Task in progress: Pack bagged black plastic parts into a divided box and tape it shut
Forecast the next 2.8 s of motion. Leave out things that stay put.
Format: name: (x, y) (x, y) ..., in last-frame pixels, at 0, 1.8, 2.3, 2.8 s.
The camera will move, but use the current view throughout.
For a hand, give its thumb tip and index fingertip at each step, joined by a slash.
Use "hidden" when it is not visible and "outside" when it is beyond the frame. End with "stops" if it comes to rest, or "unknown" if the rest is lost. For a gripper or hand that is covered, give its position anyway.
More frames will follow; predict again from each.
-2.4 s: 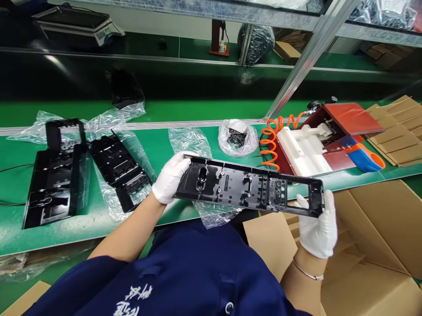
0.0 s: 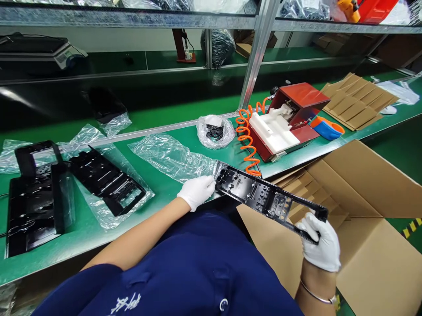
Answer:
long black plastic panel: (267, 198) (188, 157) (196, 162) (197, 170)
clear plastic sleeve bag: (173, 158) (191, 159) (195, 161) (197, 170)
left hand: (212, 182)/(210, 187) (231, 184)/(228, 189) unknown
right hand: (306, 215)/(315, 222) (226, 174)/(221, 164) (211, 172)/(211, 170) (241, 193)/(235, 190)

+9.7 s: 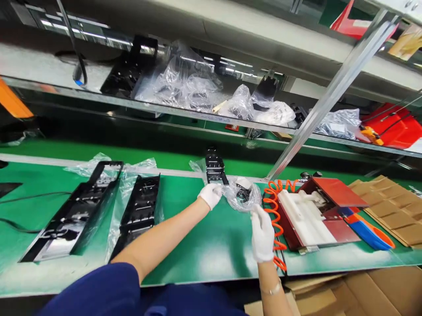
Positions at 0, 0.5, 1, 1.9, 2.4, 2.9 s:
long black plastic panel: (215, 167) (250, 192) (277, 216) (287, 244) (296, 243) (243, 249)
clear plastic sleeve bag: (201, 170) (228, 208) (197, 167) (200, 166) (214, 186) (205, 230)
left hand: (217, 178)/(220, 180) (237, 237)/(238, 215) (215, 181)/(213, 167) (235, 172)/(230, 168) (225, 206)/(223, 208) unknown
right hand: (254, 215)/(254, 207) (238, 218)/(237, 214) (281, 253)/(278, 246) (298, 279)/(294, 268) (309, 281)/(304, 267) (282, 283)/(274, 262)

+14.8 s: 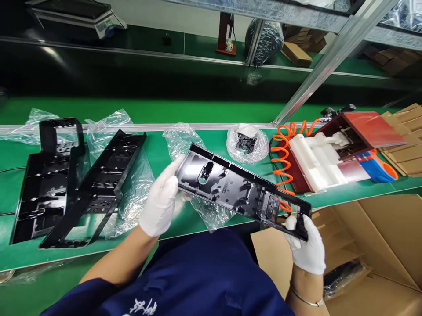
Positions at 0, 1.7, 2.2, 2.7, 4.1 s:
long black plastic panel: (241, 193) (243, 197) (244, 196) (234, 193) (180, 176)
left hand: (177, 175)/(186, 157) (175, 182)/(182, 162) (172, 182)/(180, 160) unknown
right hand: (304, 214)/(291, 229) (319, 225)/(306, 235) (322, 226)/(306, 238) (327, 232)/(303, 238) unknown

